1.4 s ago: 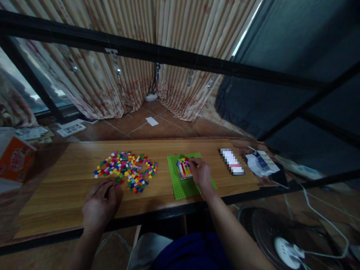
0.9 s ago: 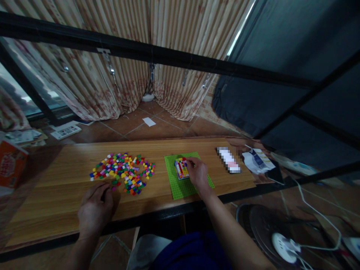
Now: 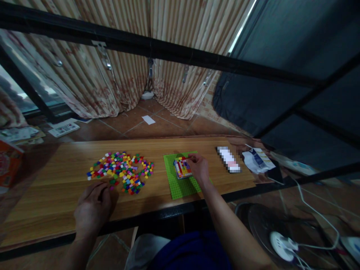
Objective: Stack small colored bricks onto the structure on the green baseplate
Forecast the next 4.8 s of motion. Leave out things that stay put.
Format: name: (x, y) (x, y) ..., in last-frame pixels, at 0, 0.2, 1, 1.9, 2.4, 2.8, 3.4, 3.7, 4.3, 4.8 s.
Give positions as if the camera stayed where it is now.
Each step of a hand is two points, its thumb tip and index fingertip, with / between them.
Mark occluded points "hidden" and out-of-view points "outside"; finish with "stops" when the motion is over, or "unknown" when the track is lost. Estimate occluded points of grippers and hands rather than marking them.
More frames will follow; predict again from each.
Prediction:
small red brick: hidden hidden hidden (152, 175) (190, 160) (187, 160) hidden hidden hidden hidden
right hand: (188, 160)/(186, 157) (187, 160)/(186, 157) (166, 172)/(162, 172) (157, 177)/(151, 179) (192, 163)/(188, 162) (190, 162)/(186, 161) (191, 159)/(189, 157) (189, 159)/(189, 157) (189, 160)/(189, 157) (185, 163)/(184, 161)

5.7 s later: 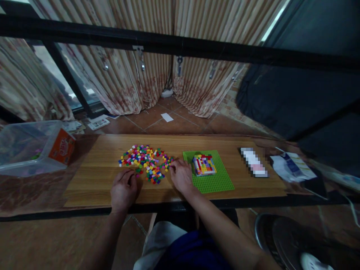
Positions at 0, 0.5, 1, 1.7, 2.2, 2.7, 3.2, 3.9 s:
small pink brick: (170, 165) (192, 165) (212, 157) (210, 158) hidden hidden hidden hidden
right hand: (172, 167)/(170, 168) (193, 166)/(190, 165) (214, 159)/(210, 157) (211, 159)/(207, 158) (212, 157)/(210, 156) (210, 157)/(209, 156) (211, 156)/(210, 156) (173, 164)/(169, 164)

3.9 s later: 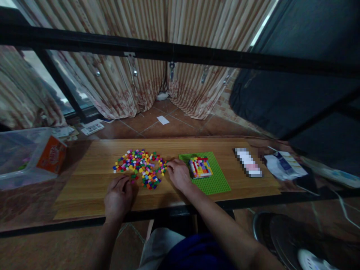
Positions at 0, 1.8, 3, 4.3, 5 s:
small green brick: (166, 164) (218, 162) (206, 159) hidden hidden
right hand: (168, 168)/(164, 168) (220, 164)/(214, 163) (207, 159)/(205, 158) (207, 160)/(206, 159) (162, 176)/(159, 177)

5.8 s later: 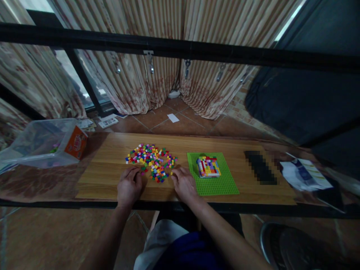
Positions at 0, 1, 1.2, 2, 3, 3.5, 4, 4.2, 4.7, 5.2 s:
small orange brick: (172, 173) (221, 164) (220, 160) (218, 159) hidden hidden hidden hidden hidden hidden
small purple brick: hidden hidden hidden hidden hidden hidden hidden hidden (168, 177) (186, 172)
right hand: (173, 176)/(170, 174) (221, 162)/(219, 164) (221, 160)/(220, 161) (219, 158)/(217, 158) (218, 159)/(217, 158) (217, 157)/(216, 158) (217, 157)/(216, 158) (216, 159)/(214, 158) (169, 178)/(166, 175) (187, 173)/(183, 171)

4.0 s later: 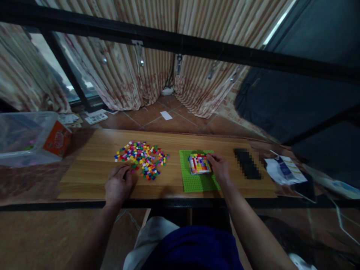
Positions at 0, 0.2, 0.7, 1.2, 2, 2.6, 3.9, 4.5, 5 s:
small purple brick: hidden hidden (159, 176) (177, 171) (200, 160) (198, 160) hidden hidden hidden
right hand: (207, 155)/(207, 156) (206, 157)/(204, 156) (160, 176)/(157, 174) (178, 171)/(174, 169) (202, 162)/(198, 160) (200, 160)/(197, 160) (199, 156)/(203, 153) (191, 164)/(189, 161) (152, 184)/(152, 182)

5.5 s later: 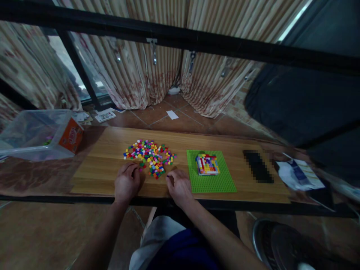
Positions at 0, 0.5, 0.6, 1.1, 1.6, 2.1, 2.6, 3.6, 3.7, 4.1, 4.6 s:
small pink brick: (167, 176) (200, 167) (211, 163) (211, 159) hidden hidden hidden hidden hidden hidden hidden
small light blue brick: hidden hidden hidden hidden hidden hidden hidden (165, 173) (166, 173) (188, 171) (213, 160)
right hand: (169, 178)/(167, 179) (202, 168)/(198, 165) (212, 165)/(208, 162) (212, 160)/(209, 158) (214, 160)/(211, 156) (214, 156)/(217, 154) (211, 156)/(214, 154) (166, 174)/(164, 173) (167, 173)/(165, 173) (189, 171)/(186, 169) (216, 162)/(212, 159)

